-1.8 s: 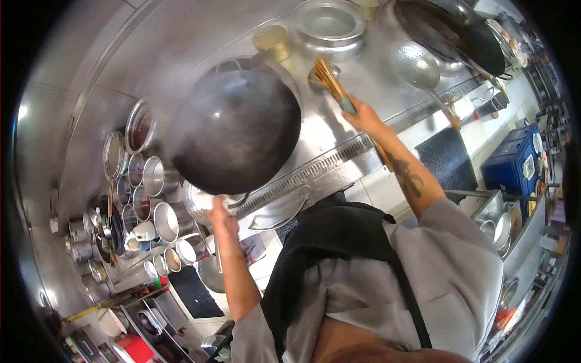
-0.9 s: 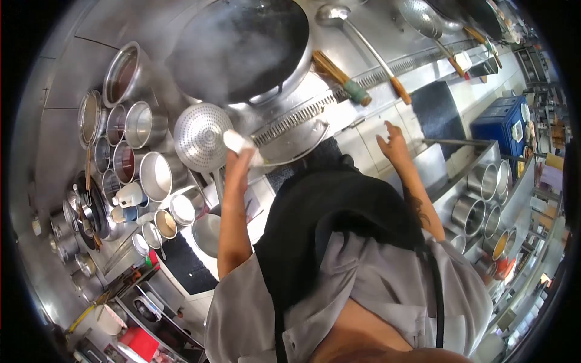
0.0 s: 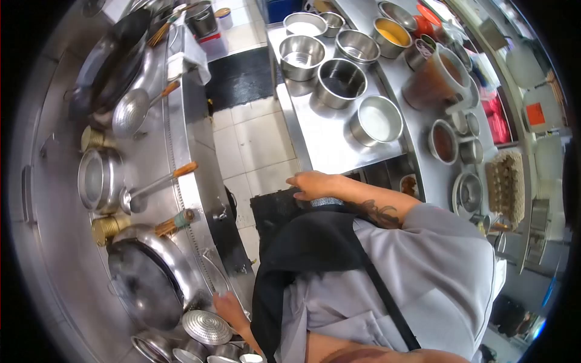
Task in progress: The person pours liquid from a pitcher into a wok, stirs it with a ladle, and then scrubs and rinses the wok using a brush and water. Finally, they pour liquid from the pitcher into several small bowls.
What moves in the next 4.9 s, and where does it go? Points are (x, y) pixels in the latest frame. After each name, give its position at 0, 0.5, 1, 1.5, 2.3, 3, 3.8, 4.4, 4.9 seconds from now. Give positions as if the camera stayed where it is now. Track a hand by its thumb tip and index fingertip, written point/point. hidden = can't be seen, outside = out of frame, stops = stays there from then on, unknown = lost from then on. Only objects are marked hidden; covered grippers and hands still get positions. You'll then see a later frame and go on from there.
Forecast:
left hand: (228, 293)/(214, 293) (241, 208)/(219, 209) (237, 197)/(216, 199) (238, 195)/(215, 201) (238, 194)/(225, 194) (240, 205)/(238, 202) (246, 218)/(244, 217) (249, 215)/(247, 216) (266, 205)/(265, 210)
right hand: (298, 196)/(292, 183) (344, 196)/(345, 184) (354, 238)/(358, 233) (354, 250)/(357, 252) (346, 223)/(352, 217) (303, 168)/(303, 160) (320, 196)/(324, 191) (345, 231)/(346, 235) (458, 164)/(458, 161)

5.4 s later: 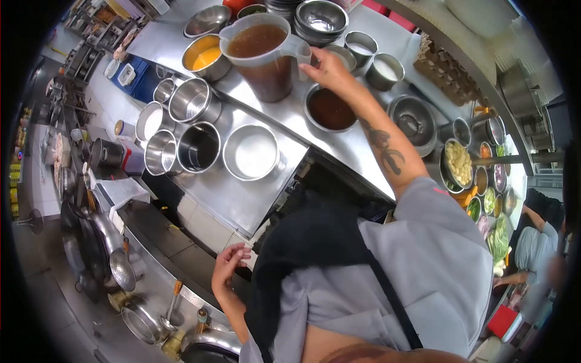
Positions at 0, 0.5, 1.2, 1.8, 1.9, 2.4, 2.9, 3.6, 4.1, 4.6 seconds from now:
plastic pitcher of brown liquid: (261, 56) (259, 61) (259, 61) (261, 55) (262, 55) (269, 50) (282, 48) (286, 50) (291, 49) (286, 50)
left hand: (241, 251)/(243, 244) (228, 194)/(228, 192) (224, 188)/(222, 182) (233, 154)/(228, 145) (242, 148)/(237, 138) (262, 154)/(257, 144) (261, 165)/(253, 153) (197, 213)/(191, 201) (167, 232)/(163, 221) (171, 238)/(167, 227)
right hand: (303, 68)/(309, 50) (287, 163)/(288, 157) (347, 117)/(351, 109) (284, 60)/(297, 54) (285, 57)/(298, 53) (301, 47)/(314, 44) (306, 48)/(320, 42) (309, 44)/(323, 40) (310, 44)/(326, 39) (310, 46)/(328, 39)

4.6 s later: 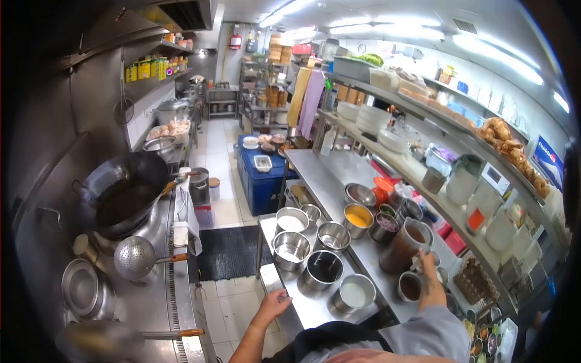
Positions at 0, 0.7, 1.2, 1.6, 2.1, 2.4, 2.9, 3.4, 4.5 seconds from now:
left hand: (292, 300)/(286, 292) (343, 308)/(337, 299) (378, 314)/(374, 304) (335, 340)/(328, 332) (285, 357)/(280, 345) (304, 342)/(301, 335) (330, 303)/(327, 301) (336, 293)/(334, 291) (353, 273)/(350, 274)
right hand: (419, 249)/(425, 249) (425, 244)/(426, 243) (426, 240)/(428, 233) (428, 255)/(429, 248) (363, 336)/(363, 330) (386, 318)/(384, 320) (367, 307)/(363, 310) (383, 306)/(381, 308) (366, 306)/(363, 309)

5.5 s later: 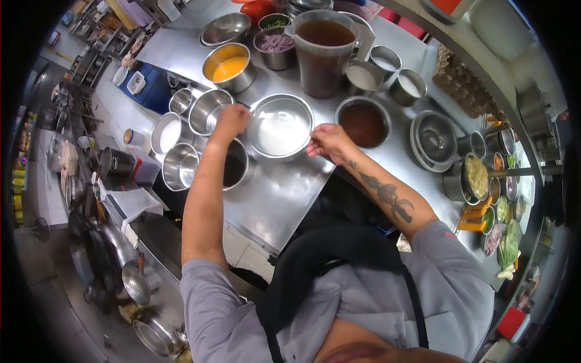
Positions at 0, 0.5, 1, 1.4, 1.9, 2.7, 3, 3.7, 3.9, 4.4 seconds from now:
large steel bowl of cloudy liquid: (281, 125) (270, 91) stops
small steel pot of white seasoning: (362, 78) (362, 78) (362, 78) (362, 78) (366, 85) (382, 74) (370, 77) (258, 205) (256, 213) (244, 211)
small steel pot of white powder: (409, 87) (409, 87) (409, 87) (409, 87) (409, 87) (409, 87) (407, 87) (425, 86) (418, 85) (291, 210)
left hand: (249, 113)/(248, 114) (239, 86)/(239, 88) (238, 81)/(237, 85) (261, 92)/(257, 87) (364, 87)/(355, 86) (374, 72)/(371, 74) (364, 75)/(357, 81) (247, 215)/(247, 226) (245, 223)/(245, 233) (234, 223)/(235, 231)
right hand: (310, 133)/(309, 137) (297, 87)/(297, 92) (301, 87)/(300, 90) (381, 82)/(383, 86) (380, 94)/(383, 95) (411, 81)/(406, 87) (422, 78)/(429, 74) (440, 92)/(440, 97) (438, 98)/(438, 101) (309, 203)/(310, 205)

